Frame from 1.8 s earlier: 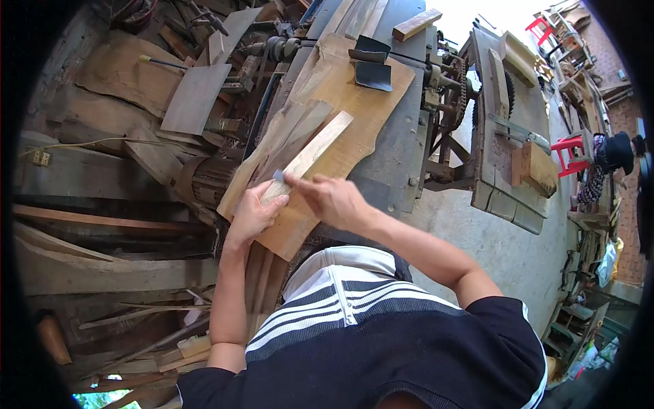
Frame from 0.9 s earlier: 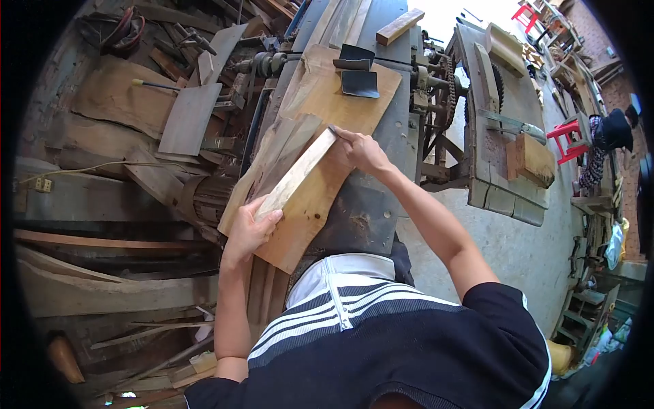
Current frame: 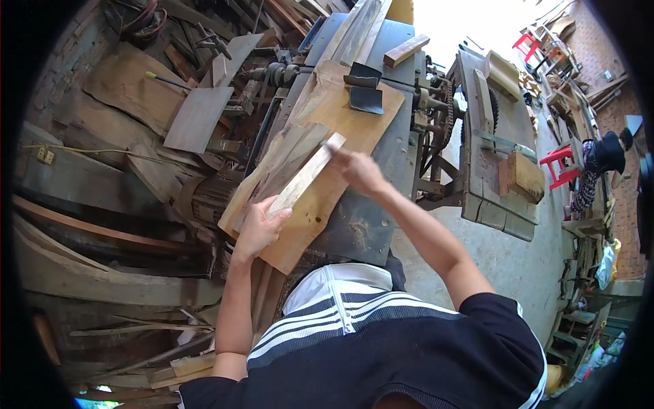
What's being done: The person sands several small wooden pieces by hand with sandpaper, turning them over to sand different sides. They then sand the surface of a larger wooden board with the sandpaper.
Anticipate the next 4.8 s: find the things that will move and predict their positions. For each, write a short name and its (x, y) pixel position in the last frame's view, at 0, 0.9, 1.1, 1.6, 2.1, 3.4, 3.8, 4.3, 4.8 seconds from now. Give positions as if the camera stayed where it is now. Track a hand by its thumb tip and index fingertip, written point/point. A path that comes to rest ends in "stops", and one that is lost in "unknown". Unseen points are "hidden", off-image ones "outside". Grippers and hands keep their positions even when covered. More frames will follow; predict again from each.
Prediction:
short pale wooden strip: (307, 174) (305, 179) (306, 180) (305, 190) stops
long pale wooden slat: (257, 178) (257, 178) (257, 178) (257, 178) (257, 178) (257, 178) (267, 174) (269, 155) (340, 170)
knife with pale handle: (336, 152) (360, 159) (381, 162) (480, 167) (489, 181) stops
left hand: (291, 211)/(292, 203) (280, 235)/(279, 206) (282, 238)/(282, 210) (177, 311)/(126, 236) unknown
right hand: (335, 164)/(325, 148) (366, 158)/(363, 147) (384, 165)/(380, 155) (481, 174)/(485, 154) unknown

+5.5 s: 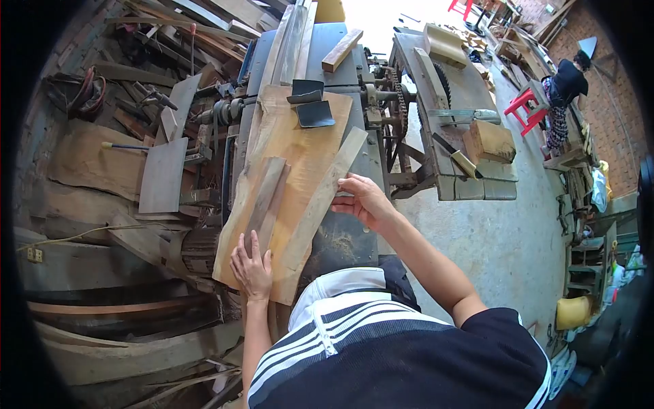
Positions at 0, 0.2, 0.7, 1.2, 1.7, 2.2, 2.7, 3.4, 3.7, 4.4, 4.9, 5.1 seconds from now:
short pale wooden strip: (273, 210) (259, 229) (248, 238) hidden hidden hidden hidden hidden hidden hidden hidden hidden
long pale wooden slat: (320, 204) (322, 210) (307, 221) (269, 225) (267, 229) (266, 228) (260, 227) (261, 229) (261, 228) (260, 237) (270, 200) (270, 228)
grey-brown wooden strip: (262, 202) (246, 223) (239, 227) stops
knife with pale handle: (457, 156) (457, 156) (457, 156) (447, 151) (383, 159) (277, 219) (297, 184) (265, 230) (249, 263) (296, 187) (285, 197) (296, 214)
left hand: (267, 254)/(252, 233) (258, 272)/(241, 253) (262, 279)/(252, 251) (251, 268)/(248, 252) (257, 271)/(247, 252) (241, 269)/(237, 248) (231, 263)/(233, 244) (217, 269)/(237, 248) (215, 272)/(239, 250) (228, 268)/(220, 246) (271, 259)/(254, 228) (263, 279)/(259, 253)
right hand: (340, 181)/(333, 181) (342, 181)/(336, 181) (318, 191)/(315, 195) (440, 154)/(444, 143) (384, 170)/(376, 151) (297, 225)/(279, 207) (300, 199)/(287, 184) (279, 249)/(257, 233) (270, 270)/(241, 254) (294, 209)/(283, 175) (271, 217)/(277, 197) (287, 220)/(288, 208)

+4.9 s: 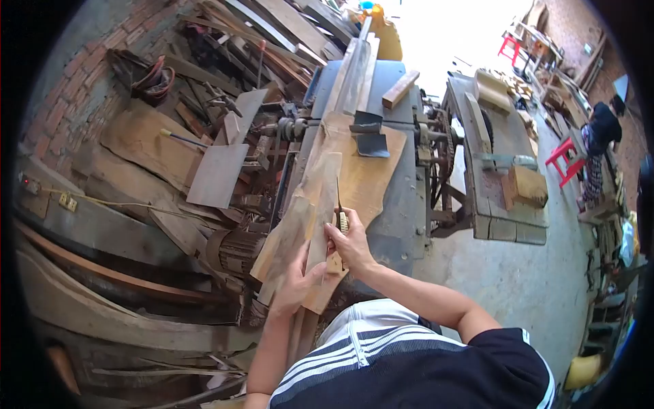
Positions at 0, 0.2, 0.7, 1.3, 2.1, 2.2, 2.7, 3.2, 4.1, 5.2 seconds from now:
long pale wooden slat: (324, 212) (320, 236) (300, 246) (304, 241) stops
knife with pale handle: (340, 210) (345, 229) (343, 224) (341, 226) (351, 226) (344, 233) (352, 228) (346, 225) (339, 229) (337, 231)
left hand: (319, 260)/(308, 231) (306, 277)/(306, 255) (261, 261)/(271, 249) (255, 263)/(265, 268) (253, 264)/(262, 268) stops
right hand: (325, 225)/(333, 209) (337, 231)/(339, 222) (347, 230)/(339, 216) (345, 231)/(333, 214) (355, 234)/(346, 222) (352, 237)/(343, 225) (355, 235)/(348, 224) (351, 236)/(344, 224) (347, 234)/(339, 220) (346, 236)/(338, 224)

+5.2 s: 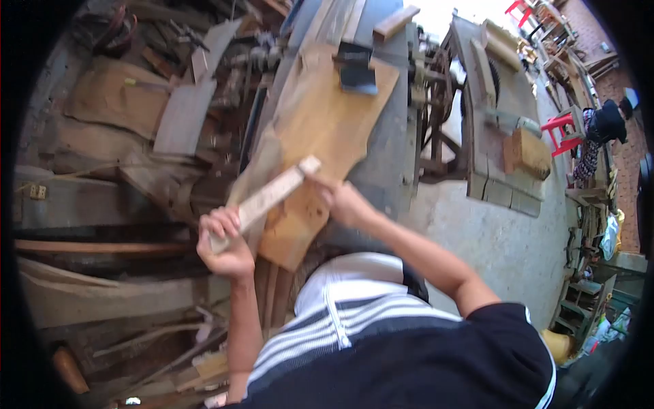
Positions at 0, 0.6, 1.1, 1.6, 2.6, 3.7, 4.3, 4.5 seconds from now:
knife with pale handle: (312, 179) (312, 177) (324, 169) (325, 172) (325, 174) (324, 170) stops

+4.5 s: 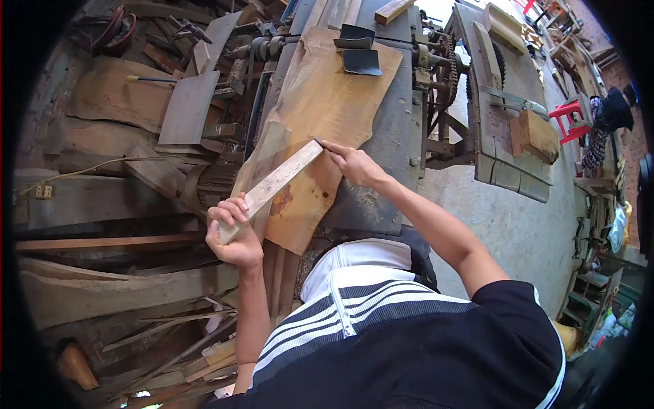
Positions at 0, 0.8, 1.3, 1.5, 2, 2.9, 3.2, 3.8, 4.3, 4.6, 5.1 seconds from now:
knife with pale handle: (326, 148) (322, 158) (312, 165) (318, 158) (298, 177) (321, 161) (335, 154) (331, 150) (323, 156) (280, 198) (332, 149)
right hand: (330, 156)/(320, 145) (331, 169)/(322, 153) (328, 173)/(317, 156) (328, 172)/(316, 152) (320, 190)/(301, 163) (330, 169)/(324, 155) (337, 165)/(332, 152) (336, 161)/(329, 146) (329, 167)/(318, 149) (308, 206)/(287, 179) (344, 161)/(329, 145)

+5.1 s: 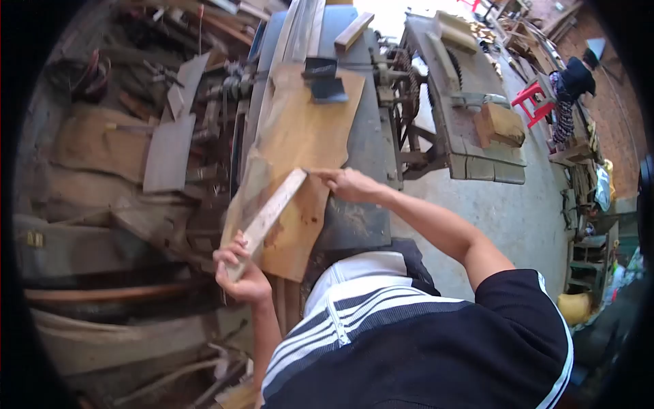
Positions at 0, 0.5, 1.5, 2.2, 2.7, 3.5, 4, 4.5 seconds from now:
long pale wooden slat: (268, 217) (285, 211) (277, 211) (277, 208) (283, 201) (306, 191) (297, 196) (295, 198)
knife with pale handle: (315, 174) (448, 121) (473, 144) stops
dark sandpaper sheet: (328, 90) (328, 90) (328, 90) (328, 90) (325, 92) (315, 132) (298, 154) (295, 165)
left hand: (220, 266)/(232, 263) (259, 264)/(258, 254) (267, 252)/(289, 252) (277, 254)/(280, 262) (289, 242)/(292, 253) (295, 225)/(291, 216) (266, 228)/(274, 211) (260, 234)/(273, 216)
right hand: (326, 185)/(310, 173) (444, 139)/(441, 120) (363, 178)/(351, 165) (361, 202)/(348, 190) (331, 115)/(320, 88) (320, 148)/(307, 135) (310, 171)/(295, 154) (310, 177)/(298, 161)

